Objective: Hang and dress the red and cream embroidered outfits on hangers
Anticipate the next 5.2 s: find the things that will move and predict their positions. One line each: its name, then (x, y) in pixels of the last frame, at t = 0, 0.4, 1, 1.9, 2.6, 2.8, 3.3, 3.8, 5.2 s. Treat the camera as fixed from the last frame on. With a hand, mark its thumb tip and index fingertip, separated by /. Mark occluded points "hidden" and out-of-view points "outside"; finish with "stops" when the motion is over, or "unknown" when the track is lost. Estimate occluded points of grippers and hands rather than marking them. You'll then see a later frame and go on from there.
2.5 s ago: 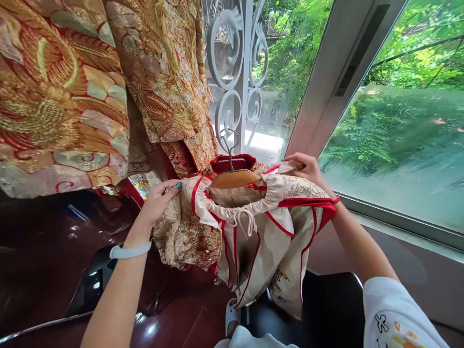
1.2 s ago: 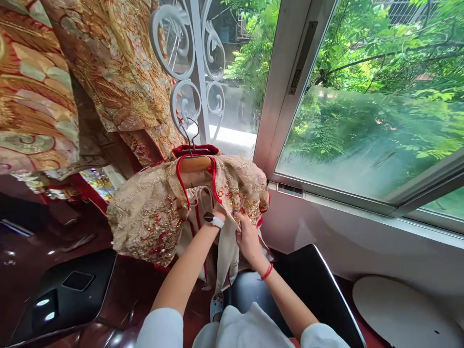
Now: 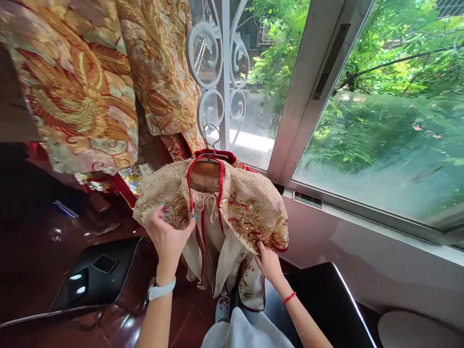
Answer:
cream embroidered jacket with red trim: (214, 208) (218, 206) (219, 227) (220, 206) (219, 206) (220, 209) (218, 223) (220, 214) (220, 211)
left hand: (191, 215)/(169, 204) (172, 225)/(155, 223) (217, 245)/(216, 241) (139, 183)/(138, 189) (185, 264)/(173, 263) (182, 270)/(180, 264) (176, 310)/(175, 300) (145, 291)/(149, 286) (202, 283)/(199, 273)
right hand: (259, 254)/(255, 246) (266, 241)/(264, 241) (247, 262)/(244, 264) (272, 163)/(270, 167) (267, 228)/(272, 222) (263, 221)/(267, 217) (267, 260)/(265, 266) (215, 261)/(211, 254) unknown

